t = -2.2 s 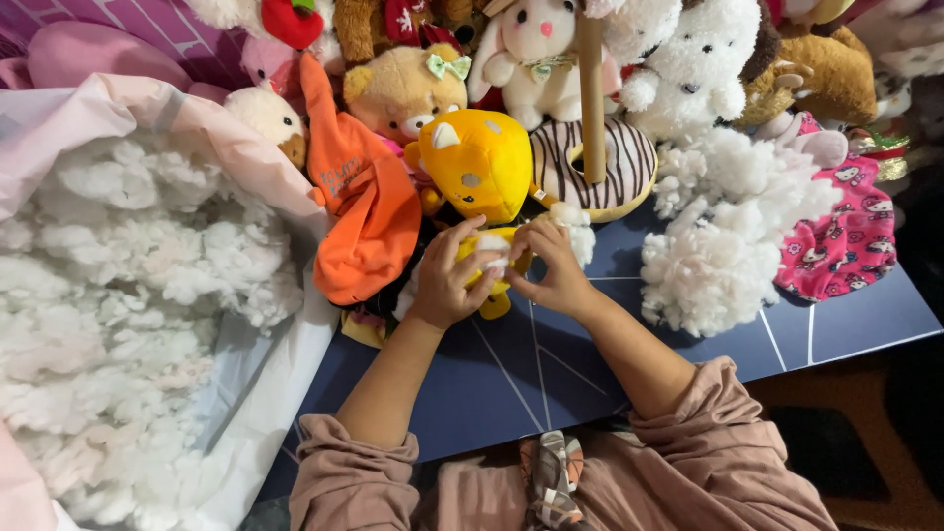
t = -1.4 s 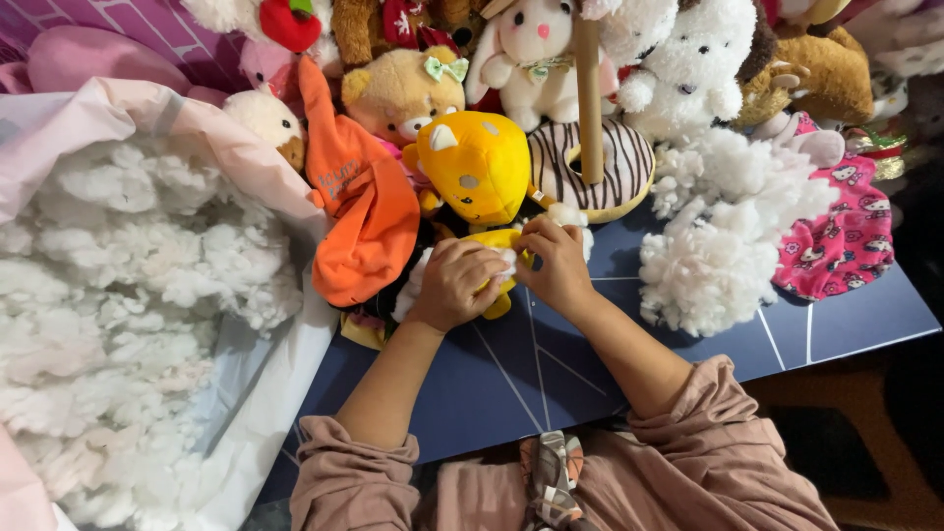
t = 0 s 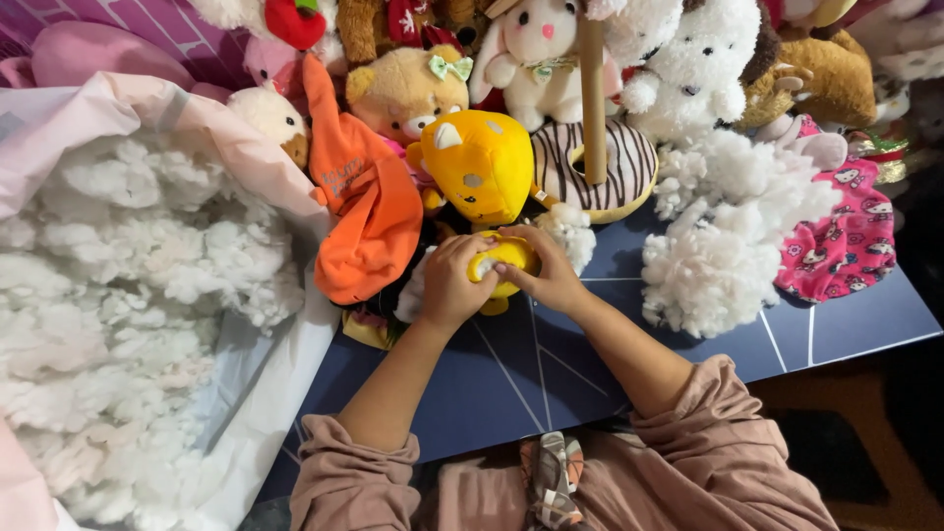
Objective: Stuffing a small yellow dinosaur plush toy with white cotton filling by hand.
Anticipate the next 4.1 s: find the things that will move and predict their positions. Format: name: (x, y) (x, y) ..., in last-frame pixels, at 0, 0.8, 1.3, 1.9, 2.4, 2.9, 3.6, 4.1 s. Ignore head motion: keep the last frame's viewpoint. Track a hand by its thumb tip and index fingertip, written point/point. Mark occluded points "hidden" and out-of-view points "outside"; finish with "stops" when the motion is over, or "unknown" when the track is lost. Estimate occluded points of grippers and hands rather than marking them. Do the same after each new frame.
small round yellow plush toy: (500, 267) (494, 269) (491, 270) (492, 270) (499, 285) stops
left hand: (492, 271)/(490, 253) (498, 272)/(492, 236) (487, 269)/(490, 233) (492, 275)/(480, 242) (505, 265)/(492, 253) (503, 290)/(494, 249) (501, 289)/(498, 246) (512, 283)/(502, 250)
right hand: (493, 266)/(501, 226) (498, 271)/(496, 236) (487, 300)/(488, 240) (493, 291)/(494, 240) (498, 280)/(506, 249) (499, 315)/(496, 257) (495, 310)/(499, 256) (495, 308)/(507, 258)

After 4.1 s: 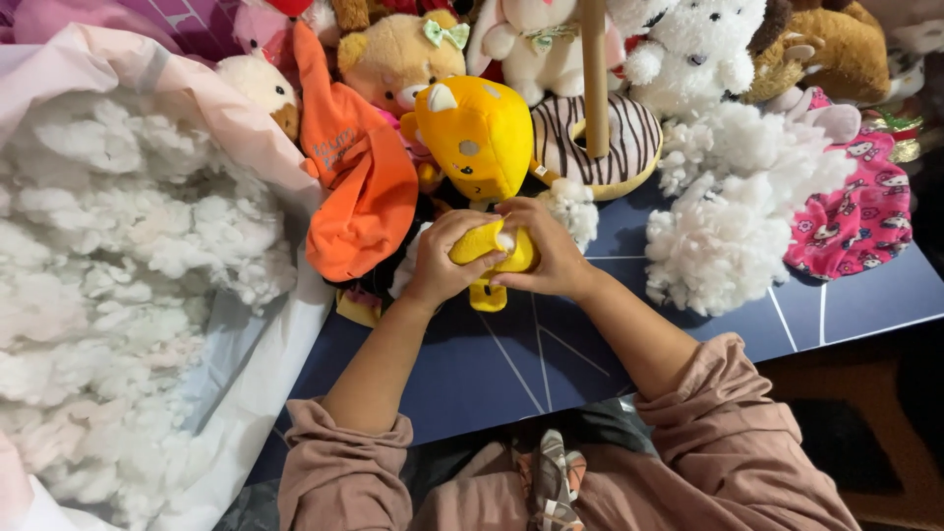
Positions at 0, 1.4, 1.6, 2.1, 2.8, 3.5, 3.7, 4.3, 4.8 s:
left hand: (508, 256)/(497, 220) (507, 253)/(488, 232) (501, 252)/(488, 222) (503, 256)/(495, 230) (505, 266)/(486, 222) (495, 238)/(490, 225) (489, 229)/(490, 228) (496, 234)/(495, 238) (501, 233)/(499, 238)
right hand: (490, 281)/(502, 229) (499, 250)/(512, 218) (502, 238)/(508, 221) (504, 238)/(510, 234) (508, 230)/(511, 218) (506, 235)/(512, 225) (508, 226)/(512, 223) (503, 239)/(504, 237) (515, 225)/(518, 228)

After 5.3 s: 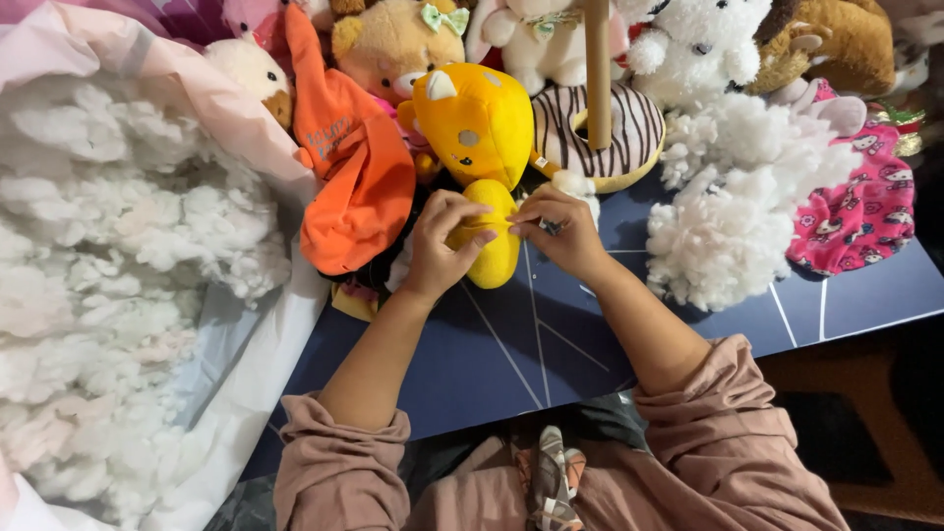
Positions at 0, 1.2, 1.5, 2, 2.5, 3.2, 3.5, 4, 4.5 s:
small round yellow plush toy: (488, 235) (500, 267) (501, 265) (491, 257) (499, 259) stops
left hand: (497, 225)/(491, 211) (491, 252)/(489, 253) (496, 249)/(491, 243) (478, 234)/(471, 234) (493, 246)/(490, 247) (485, 240)/(489, 243) (498, 247)/(500, 249) (492, 247)/(497, 243) (484, 243)/(498, 238)
right hand: (507, 227)/(515, 220) (505, 243)/(501, 243) (500, 238)/(502, 236) (508, 252)/(507, 226) (500, 247)/(505, 242) (506, 240)/(507, 241) (510, 247)/(506, 249) (512, 241)/(521, 213) (510, 238)/(513, 221)

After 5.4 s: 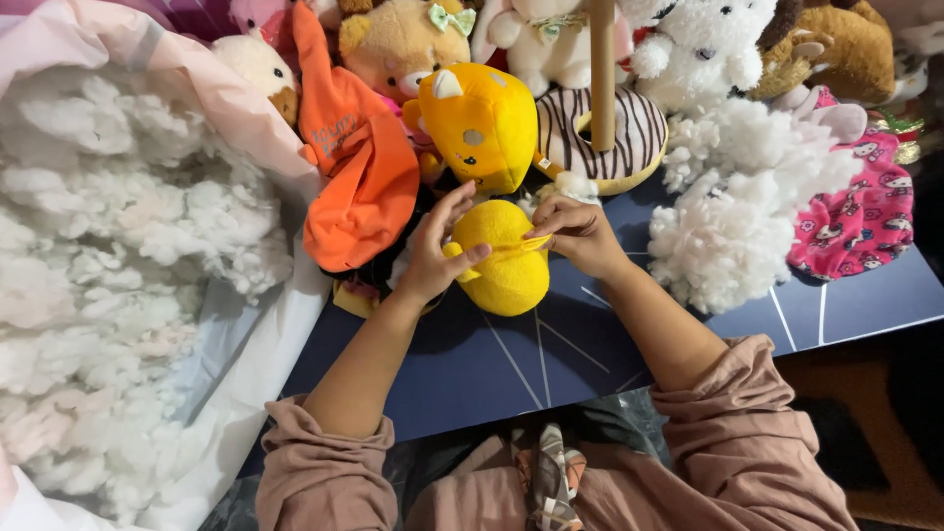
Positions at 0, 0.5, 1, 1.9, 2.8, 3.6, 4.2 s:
small round yellow plush toy: (500, 258) (508, 279) (511, 279) (504, 236) (507, 234) (515, 236) (517, 261)
left hand: (493, 246)/(471, 185) (508, 302)/(500, 232) (515, 264)/(498, 245) (492, 232)/(478, 215) (524, 249)/(488, 228) (496, 243)/(499, 230) (502, 226)/(499, 234)
right hand: (530, 246)/(530, 235) (516, 241)/(516, 237) (523, 234)/(517, 226) (544, 208)/(546, 204) (552, 202)/(553, 200) (551, 203)/(551, 198) (531, 226)/(529, 220)

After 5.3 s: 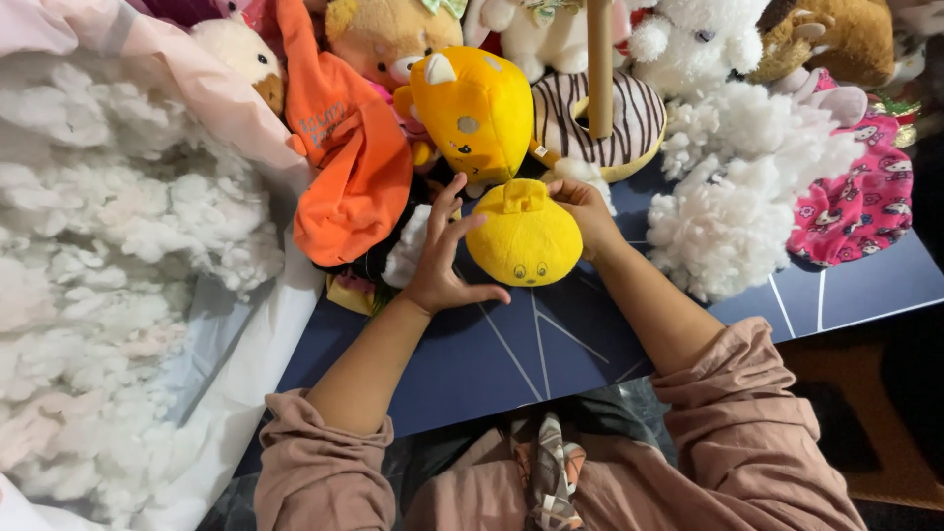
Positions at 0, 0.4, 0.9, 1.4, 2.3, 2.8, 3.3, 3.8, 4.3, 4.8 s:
small round yellow plush toy: (524, 236) (517, 244) (488, 262) (481, 252) (476, 255) (480, 258) (479, 257) (476, 258) (475, 261) (479, 270)
left hand: (513, 304)/(486, 213) (434, 205)/(452, 182) (454, 237)/(472, 216) (453, 221)/(465, 212) (454, 218)/(466, 224) (464, 218)/(471, 229) (464, 219)/(471, 232) (460, 218)/(469, 228) (457, 219)/(469, 229) (468, 222)/(482, 227)
right hand: (536, 205)/(539, 193) (527, 216)/(529, 205) (518, 222)/(518, 200) (489, 263)/(492, 214) (517, 271)/(481, 210) (516, 254)/(487, 217) (515, 283)/(486, 223) (506, 305)/(487, 212) (478, 298)/(483, 214) (486, 291)/(479, 229)

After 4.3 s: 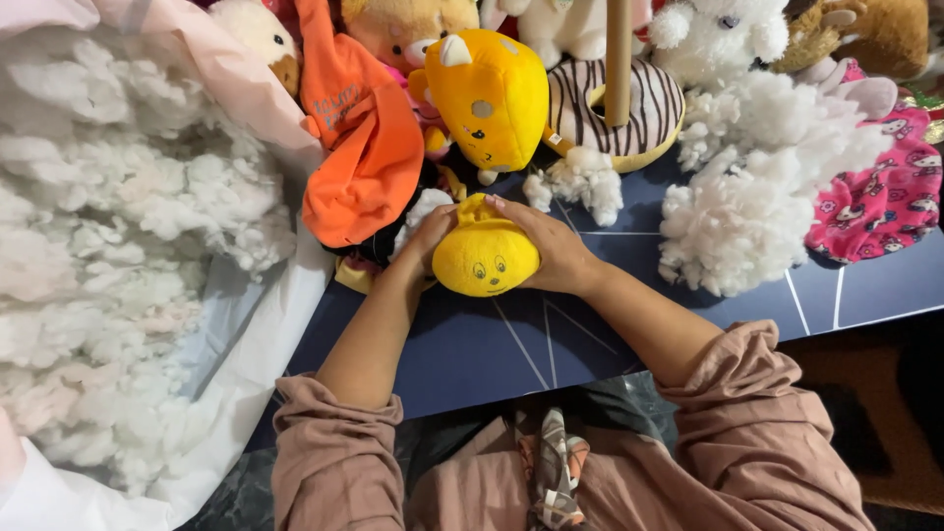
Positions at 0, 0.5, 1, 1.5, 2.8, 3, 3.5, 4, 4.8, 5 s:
small round yellow plush toy: (485, 251) (488, 259) (504, 227) (513, 216) (518, 210) (516, 214) (517, 211) (516, 218) (521, 221) (521, 213)
left hand: (468, 208)/(480, 218) (479, 211)/(493, 217) (457, 193)/(481, 174) (503, 294)/(475, 171) (476, 251)/(459, 158) (446, 191)/(486, 202) (456, 205)/(481, 163) (469, 236)/(483, 178) (503, 254)/(496, 190) (494, 237)/(496, 186)
right hand: (487, 288)/(494, 203) (496, 280)/(489, 217) (508, 253)/(513, 185) (518, 246)/(526, 178) (524, 231)/(530, 165) (523, 224)/(528, 167) (524, 230)/(534, 170) (530, 250)/(524, 172) (532, 247)/(523, 178) (528, 241)/(525, 174)

